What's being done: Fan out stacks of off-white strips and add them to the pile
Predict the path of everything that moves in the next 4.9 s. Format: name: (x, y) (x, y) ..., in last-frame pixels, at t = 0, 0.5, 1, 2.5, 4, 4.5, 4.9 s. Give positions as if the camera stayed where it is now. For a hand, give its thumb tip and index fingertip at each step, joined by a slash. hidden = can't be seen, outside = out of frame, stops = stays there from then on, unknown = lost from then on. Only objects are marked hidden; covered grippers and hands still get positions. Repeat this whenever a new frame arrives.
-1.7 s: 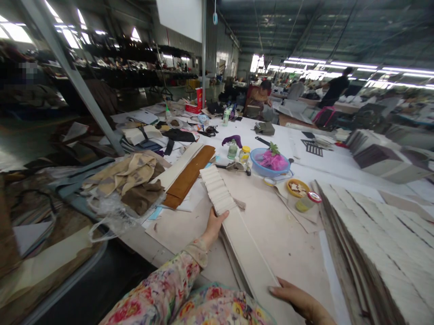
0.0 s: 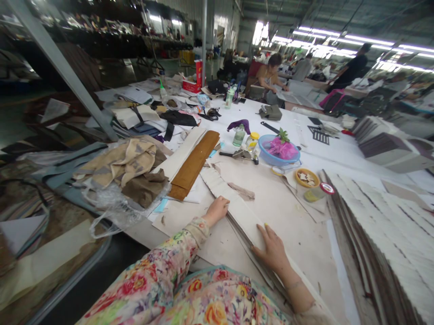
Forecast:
left hand: (227, 206)/(231, 203) (230, 202)/(230, 204) (229, 202)/(230, 204) (223, 196)/(222, 195) (218, 195)/(218, 195) (219, 193)/(217, 193) (216, 191)/(216, 191)

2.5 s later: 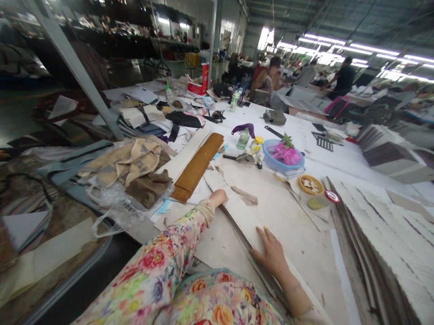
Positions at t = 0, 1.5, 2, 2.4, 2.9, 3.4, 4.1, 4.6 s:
left hand: (226, 200)/(225, 199) (222, 198)/(221, 198) (222, 197)/(220, 196) (220, 194)/(219, 195) (219, 194)/(219, 190) (219, 192)/(218, 190) (227, 193)/(229, 191) (223, 193)/(225, 190)
right hand: (255, 249)/(259, 229) (256, 250)/(259, 231) (256, 250)/(259, 231) (253, 247)/(257, 228) (254, 238)/(256, 228) (256, 231)/(256, 227) (256, 230)/(259, 220) (255, 231)/(254, 222)

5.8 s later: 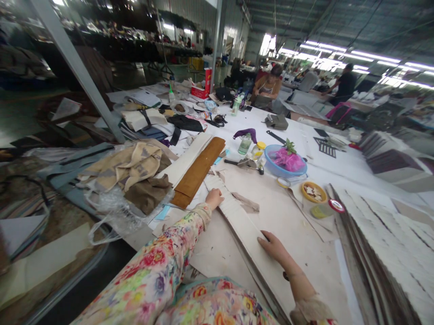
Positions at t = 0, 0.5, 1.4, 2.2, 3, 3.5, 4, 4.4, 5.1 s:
thick stack of off-white strips: (250, 237) (252, 245) (251, 244) (252, 244) (250, 241) (249, 240) (248, 238) (248, 235) (259, 241)
left hand: (223, 199)/(221, 196) (224, 200)/(227, 198) (221, 199)/(222, 196) (222, 197)/(220, 196) (220, 194)/(217, 191) (217, 191)/(216, 191) (218, 190)/(214, 187) (219, 190)/(219, 195) (251, 230)/(248, 223)
right hand: (260, 238)/(258, 232) (260, 239)/(259, 231) (259, 242)/(259, 243) (260, 242)/(260, 241) (258, 239)/(258, 237) (257, 239)/(257, 237) (256, 238)/(258, 233) (257, 238)/(259, 232) (278, 252)/(274, 240)

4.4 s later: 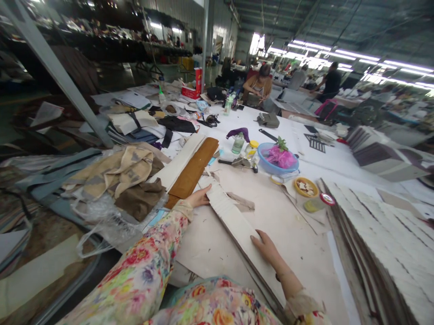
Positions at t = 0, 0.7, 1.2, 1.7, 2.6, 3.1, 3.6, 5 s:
thick stack of off-white strips: (244, 235) (255, 240) (288, 269) outside (329, 289) (334, 291) (351, 324) outside
left hand: (214, 191)/(214, 196) (246, 229)/(244, 223) (268, 250)/(268, 237) (312, 269)/(305, 261) (312, 261)/(331, 266) (311, 257)/(307, 246) (319, 257)/(315, 254) outside
right hand: (253, 237)/(255, 231) (273, 249)/(270, 238) (327, 315)/(315, 290) outside (331, 301)/(334, 289) (347, 298)/(346, 288) outside unknown

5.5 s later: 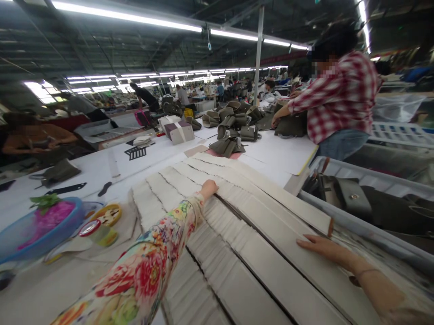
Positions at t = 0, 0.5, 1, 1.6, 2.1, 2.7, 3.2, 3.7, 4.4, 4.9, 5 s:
left hand: (217, 188)/(216, 189) (216, 188)/(214, 188) (216, 186)/(216, 181) outside outside unknown

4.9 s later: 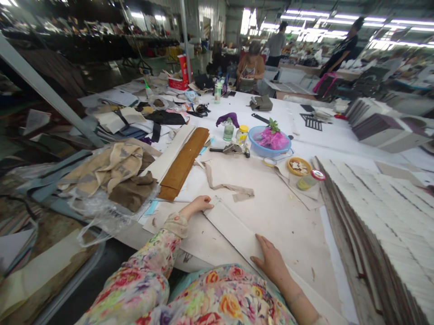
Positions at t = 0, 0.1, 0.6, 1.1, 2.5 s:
thin stack of off-white strips: (247, 243) (247, 243) (248, 243) (254, 250) (251, 252)
right hand: (256, 257)/(257, 236) (256, 257)/(258, 235) (257, 256)/(260, 238) (269, 255)/(267, 253) (264, 254)/(268, 254)

